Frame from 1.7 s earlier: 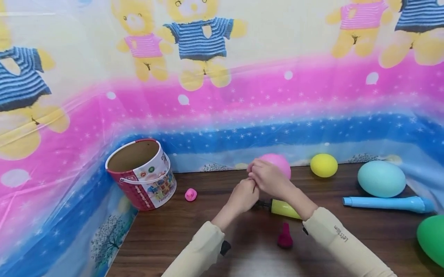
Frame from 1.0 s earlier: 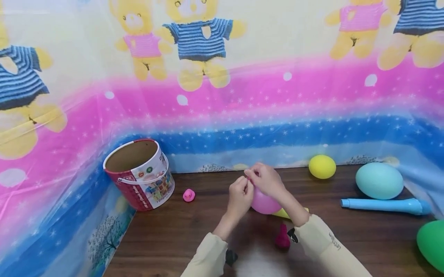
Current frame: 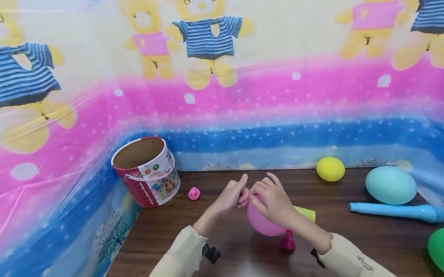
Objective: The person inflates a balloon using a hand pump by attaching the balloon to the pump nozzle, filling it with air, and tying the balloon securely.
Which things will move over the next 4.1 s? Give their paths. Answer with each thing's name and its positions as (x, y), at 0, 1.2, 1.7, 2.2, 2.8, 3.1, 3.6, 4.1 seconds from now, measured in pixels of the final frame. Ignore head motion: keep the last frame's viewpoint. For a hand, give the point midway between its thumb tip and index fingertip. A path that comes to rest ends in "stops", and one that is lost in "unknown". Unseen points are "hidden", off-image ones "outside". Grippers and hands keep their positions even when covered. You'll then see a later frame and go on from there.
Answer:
light pink balloon: (266, 216) (280, 195) (273, 213) (265, 206) (268, 192) (263, 190) (262, 190) (264, 206)
left hand: (239, 185) (250, 188) (244, 190) (249, 184) (259, 180) (254, 176) (254, 174) (263, 176)

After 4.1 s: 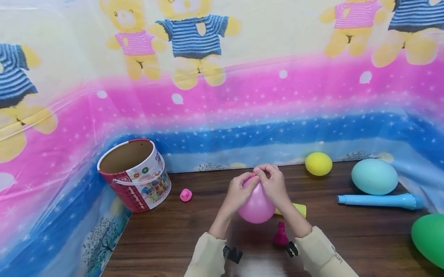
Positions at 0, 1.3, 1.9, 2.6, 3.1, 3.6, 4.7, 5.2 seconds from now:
light pink balloon: (257, 204) (260, 211) (285, 183) (339, 156) (337, 176) (343, 177) stops
dark magenta balloon: (280, 236) (280, 236) (280, 236) (282, 232) (280, 227) (265, 225) (227, 210) (219, 202)
yellow and black hand pump: (295, 209) (295, 209) (295, 209) (295, 209) (295, 209) (295, 209) (270, 204) (270, 202)
left hand: (254, 174) (249, 189) (261, 212) (276, 225) (273, 227) (257, 214) (228, 196) (219, 192)
right hand: (250, 167) (259, 178) (302, 175) (329, 166) (321, 165) (299, 176) (278, 202) (283, 198)

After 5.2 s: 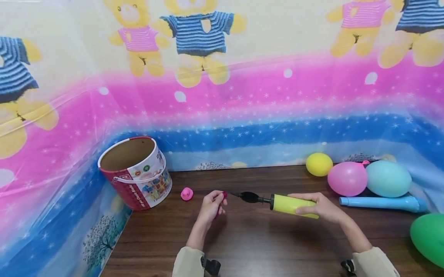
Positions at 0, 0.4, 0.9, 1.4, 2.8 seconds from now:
dark magenta balloon: (221, 202) (224, 205) (221, 209) (220, 207) (208, 176)
yellow and black hand pump: (283, 204) (284, 208) (282, 207) (276, 212) (252, 206)
left hand: (221, 192) (225, 195) (225, 198) (227, 200) (214, 168)
right hand: (286, 199) (286, 203) (285, 202) (278, 205) (254, 203)

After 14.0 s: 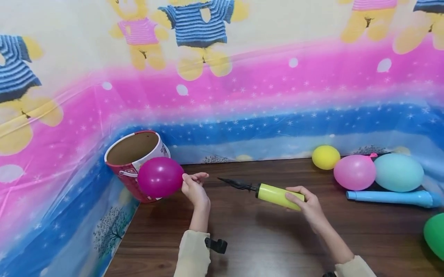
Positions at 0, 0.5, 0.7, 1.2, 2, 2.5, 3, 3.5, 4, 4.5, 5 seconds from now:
dark magenta balloon: (160, 178) (184, 167) (194, 164) (217, 163) (216, 159) (221, 149) (241, 158) (266, 189) (272, 194) (266, 202) (268, 206)
yellow and black hand pump: (269, 193) (274, 196) (272, 196) (273, 209) stops
left hand: (188, 174) (206, 167) (213, 166) (243, 167) (237, 168) (233, 166) (246, 184) (249, 185) (251, 183) (241, 183) (241, 184)
right hand: (278, 188) (280, 192) (277, 190) (232, 177) (237, 189) (255, 197) (259, 175) (250, 174) (246, 173) (246, 180) (244, 183)

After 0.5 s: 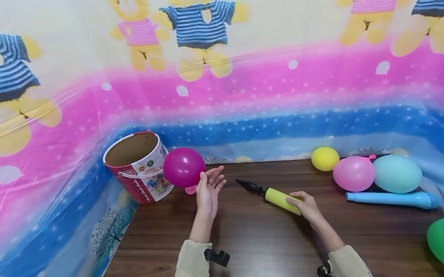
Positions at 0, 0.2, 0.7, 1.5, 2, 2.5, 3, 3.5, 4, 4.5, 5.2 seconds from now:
dark magenta balloon: (184, 168) (194, 165) (218, 164) (217, 160) (221, 150) (241, 159) (267, 190) (273, 196) (266, 203) (269, 207) (270, 209)
yellow and black hand pump: (275, 197) (273, 197) (279, 210) stops
left hand: (206, 168) (213, 167) (243, 168) (237, 169) (234, 167) (246, 185) (250, 186) (251, 184) (241, 184) (242, 185) (244, 182)
right hand: (280, 193) (277, 191) (233, 178) (238, 190) (256, 198) (260, 176) (250, 175) (246, 174) (246, 181) (244, 185) (246, 187)

